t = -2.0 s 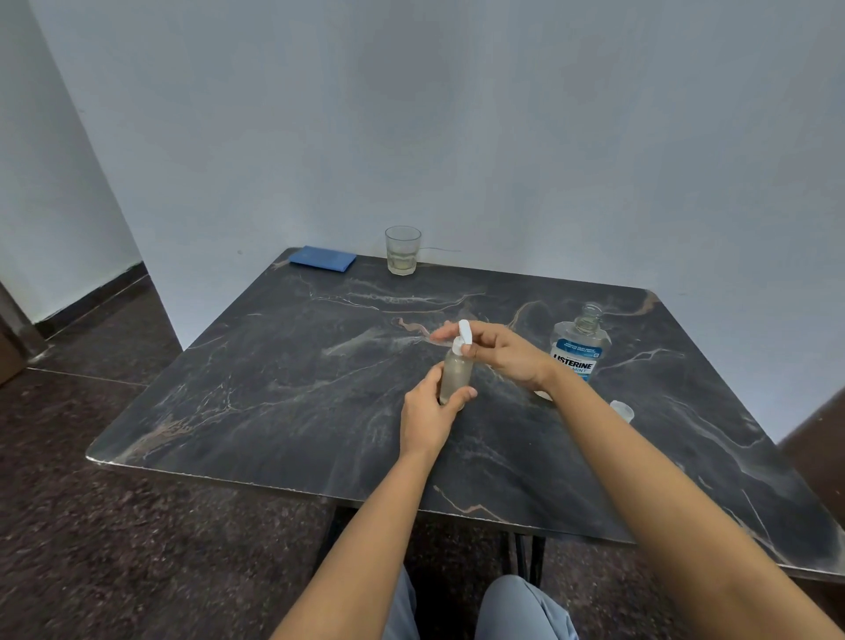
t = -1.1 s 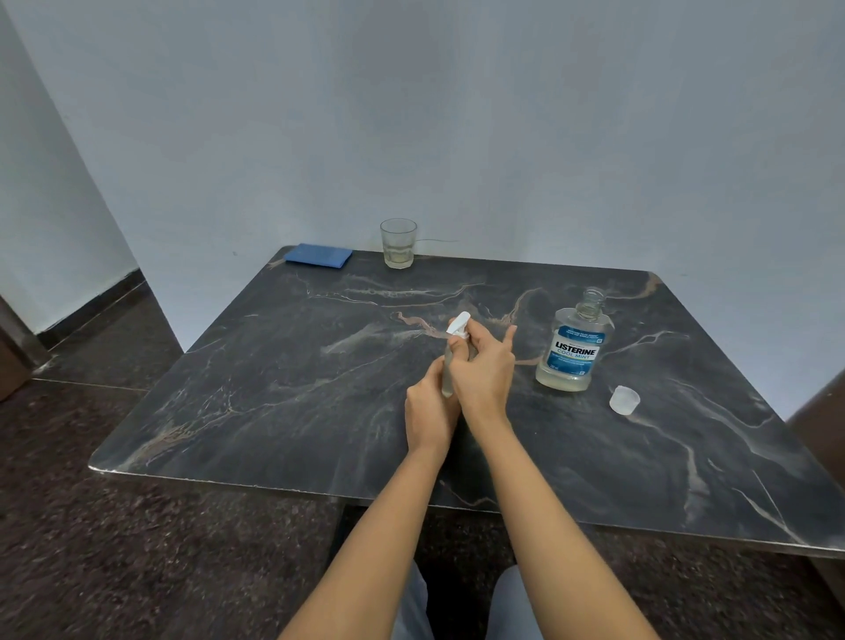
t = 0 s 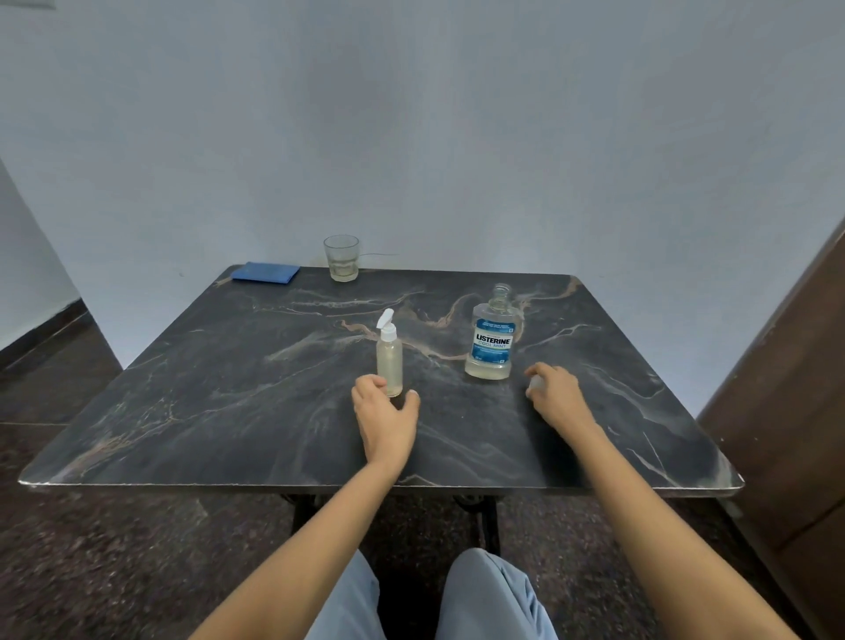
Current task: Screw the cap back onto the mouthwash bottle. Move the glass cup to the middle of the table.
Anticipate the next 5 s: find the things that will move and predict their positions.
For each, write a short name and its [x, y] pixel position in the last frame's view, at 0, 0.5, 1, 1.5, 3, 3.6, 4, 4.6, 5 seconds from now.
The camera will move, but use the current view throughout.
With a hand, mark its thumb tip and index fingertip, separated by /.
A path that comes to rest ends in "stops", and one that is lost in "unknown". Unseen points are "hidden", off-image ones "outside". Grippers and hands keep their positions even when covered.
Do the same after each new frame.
translucent white mouthwash cap: [535, 385] [542, 276] [522, 283] [555, 316] hidden [553, 316] stops
Listerine mouthwash bottle: [494, 339] [493, 338] [508, 346] [543, 366] stops
left hand: [412, 393]/[386, 385] [502, 347]/[464, 304] [506, 338]/[491, 314] [547, 357]/[529, 338] [543, 359]/[521, 344] [438, 263]/[422, 253] [358, 305]/[343, 300] [359, 292]/[327, 282] [360, 267]/[319, 252]
right hand: [533, 389]/[528, 373] [535, 285]/[530, 257] [536, 293]/[509, 286] [552, 326]/[550, 323] [533, 299]/[565, 324] [468, 275]/[484, 264] [413, 324]/[422, 318] [404, 313]/[408, 312] [404, 315]/[408, 309]

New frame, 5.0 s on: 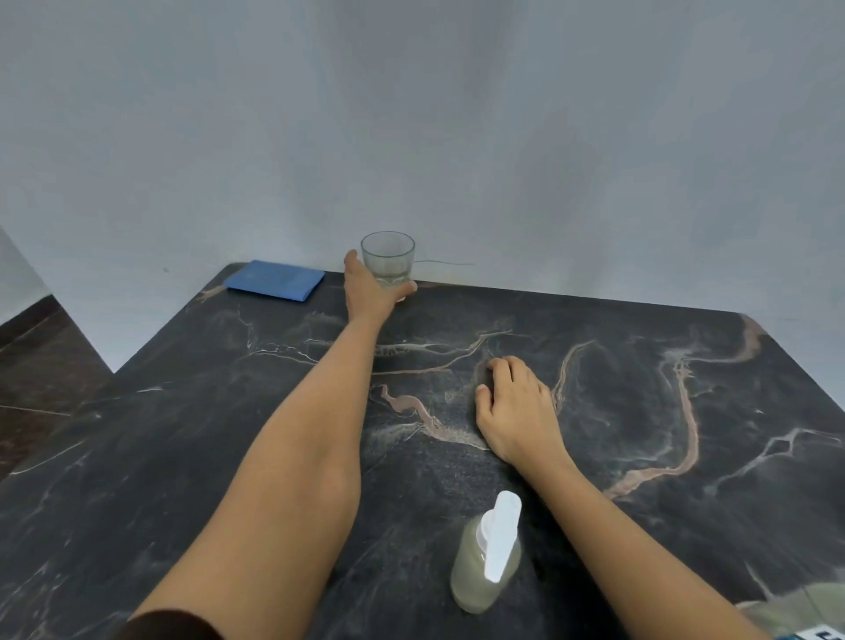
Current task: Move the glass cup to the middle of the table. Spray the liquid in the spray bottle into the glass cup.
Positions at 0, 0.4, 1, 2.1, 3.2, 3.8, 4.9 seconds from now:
small clear pump bottle: [483, 565] [483, 565] [483, 565] [484, 582] [522, 611] [509, 596] [490, 579]
white pump nozzle: [500, 533] [500, 533] [500, 533] [499, 543] [443, 586] [428, 567] [425, 563]
clear glass cup: [388, 264] [392, 271] [362, 416] [371, 564] [369, 587] [372, 580] [365, 597]
left hand: [414, 285]/[354, 255] [413, 282]/[375, 259] [403, 450]/[347, 370] [412, 620]/[351, 501] [421, 628]/[358, 525] [418, 626]/[354, 513] [420, 626]/[357, 532]
right hand: [486, 384]/[490, 368] [485, 384]/[488, 367] [506, 399]/[494, 373] [459, 593]/[469, 531] [450, 594]/[417, 530] [447, 570]/[405, 509] [452, 558]/[410, 512]

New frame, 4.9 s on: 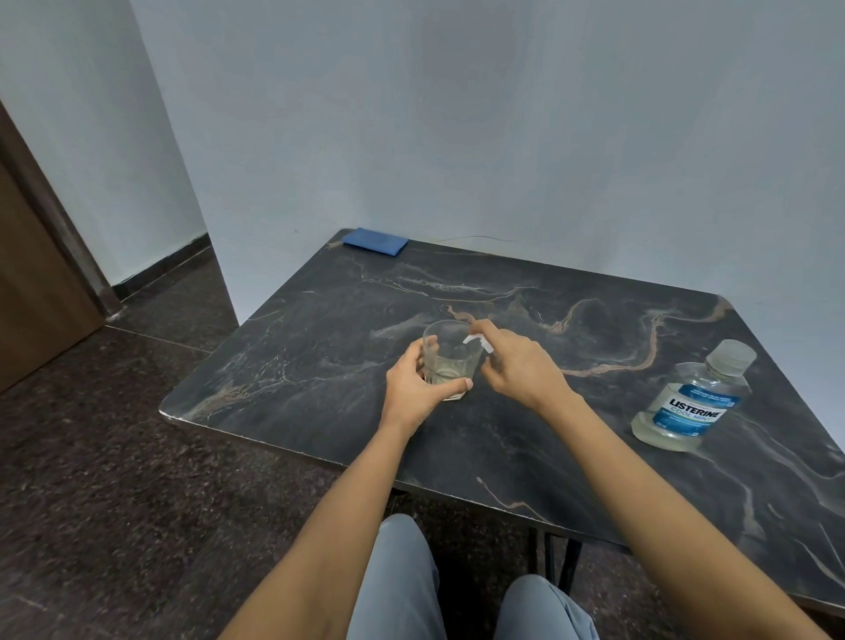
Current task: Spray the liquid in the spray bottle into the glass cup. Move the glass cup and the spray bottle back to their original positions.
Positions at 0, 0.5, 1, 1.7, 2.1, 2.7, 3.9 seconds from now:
small clear pump bottle: [508, 373] [509, 372] [518, 372] [536, 356] [536, 343] [534, 256] [516, 250]
white pump nozzle: [481, 340] [483, 338] [503, 319] [548, 311] [549, 300] [547, 218] [523, 214]
clear glass cup: [450, 359] [451, 359] [451, 358] [459, 352] [464, 327] [475, 245] [464, 240]
left hand: [472, 384]/[445, 340] [474, 385]/[446, 339] [473, 386]/[444, 341] [479, 381]/[457, 336] [484, 350]/[458, 312] [490, 257]/[465, 235] [460, 267]/[431, 258]
right hand: [490, 358]/[472, 332] [488, 355]/[476, 328] [494, 346]/[508, 304] [510, 346]/[541, 309] [521, 351]/[537, 330] [523, 262]/[539, 246] [517, 280]/[535, 267]

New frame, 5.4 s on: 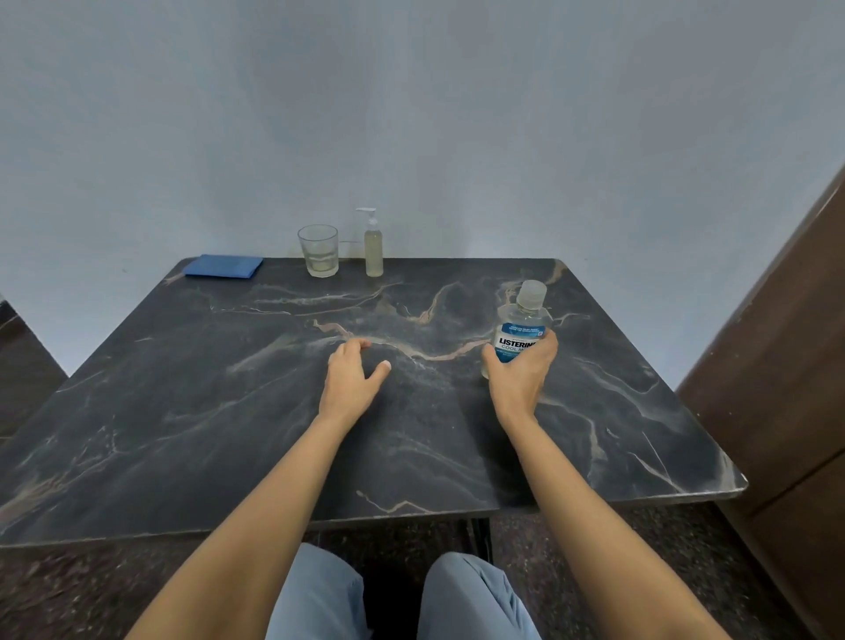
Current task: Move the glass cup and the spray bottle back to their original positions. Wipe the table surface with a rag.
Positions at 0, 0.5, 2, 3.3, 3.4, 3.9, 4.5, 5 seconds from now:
translucent white mouthwash cap: [531, 294] [469, 208] [449, 206] stops
Listerine mouthwash bottle: [519, 339] [462, 247] [445, 242] stops
folded blue rag: [223, 267] [223, 267] [223, 267] [269, 304] [298, 309] [487, 368] [490, 432] [447, 414]
left hand: [384, 360]/[366, 343] [360, 302]/[344, 291] [235, 321]/[222, 321] [229, 334]/[233, 346] [247, 346]/[253, 360] [357, 388]/[349, 390] [380, 407]/[369, 405] [376, 405]/[366, 406]
right hand: [486, 345]/[530, 323] [440, 255]/[468, 236] [291, 301]/[286, 280] [300, 276]/[298, 277] [334, 278]/[331, 278] [532, 352]/[528, 351] [492, 437]/[470, 411] [435, 432]/[422, 401]

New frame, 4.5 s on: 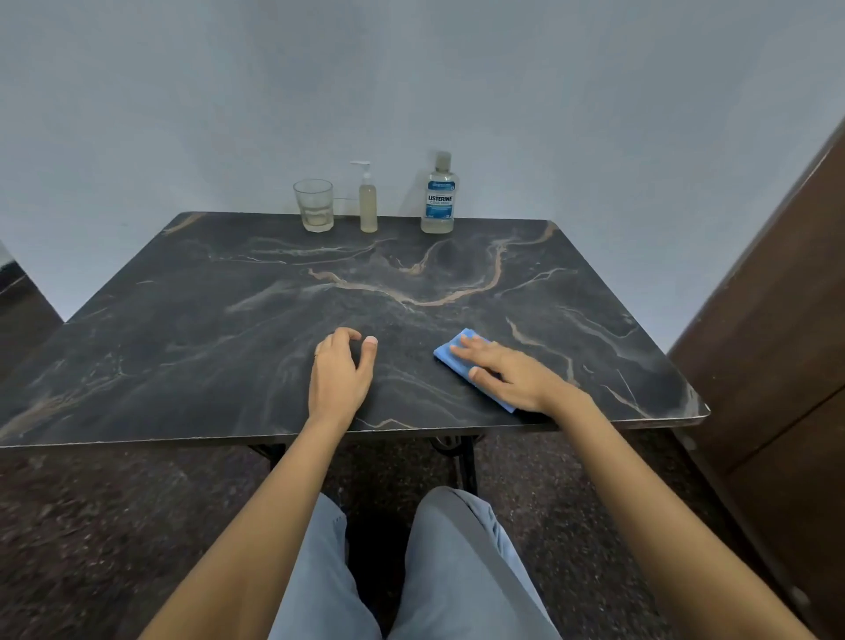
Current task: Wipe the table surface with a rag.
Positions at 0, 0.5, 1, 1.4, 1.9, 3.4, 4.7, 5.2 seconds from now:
folded blue rag: [471, 363] [432, 349] [487, 308] [449, 363] [552, 314] [499, 363] [409, 356] [526, 296]
left hand: [369, 338]/[359, 340] [365, 337]/[356, 340] [366, 338]/[356, 338] [368, 339]/[358, 341] [381, 340]/[369, 342] [319, 325]/[309, 329] [234, 339]/[232, 344] [169, 349]/[168, 347]
right hand: [474, 369]/[454, 347] [420, 364]/[409, 339] [467, 311]/[469, 291] [432, 377]/[422, 345] [515, 314]/[522, 295] [489, 367]/[486, 340] [413, 363]/[403, 336] [498, 290]/[510, 277]

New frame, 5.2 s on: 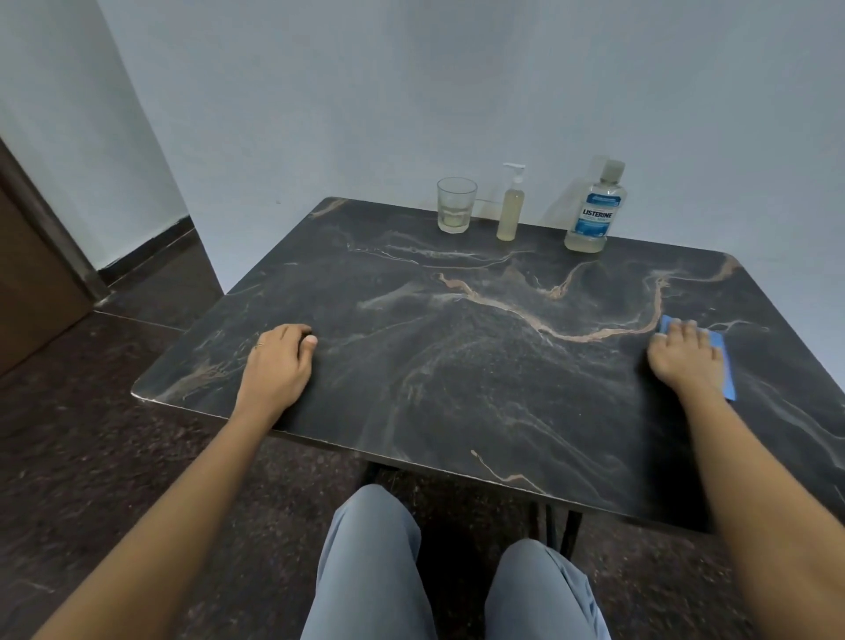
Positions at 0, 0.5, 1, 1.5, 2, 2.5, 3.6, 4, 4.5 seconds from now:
folded blue rag: [700, 354] [383, 331] [484, 366] [483, 298] [275, 390] [366, 409] [356, 271] [464, 317] [339, 335]
left hand: [307, 338]/[305, 334] [294, 332]/[297, 336] [248, 341]/[244, 337] [231, 337]/[227, 330] [190, 332]/[201, 353] [135, 338]/[175, 352] [206, 323]/[197, 314] [294, 314]/[288, 302] [266, 288]/[279, 302]
right hand: [661, 338]/[676, 324] [349, 345]/[354, 318] [466, 375]/[458, 344] [441, 296]/[451, 278] [251, 417]/[233, 386] [348, 438]/[313, 409] [340, 276]/[334, 262] [443, 322]/[439, 298] [318, 344]/[307, 317]

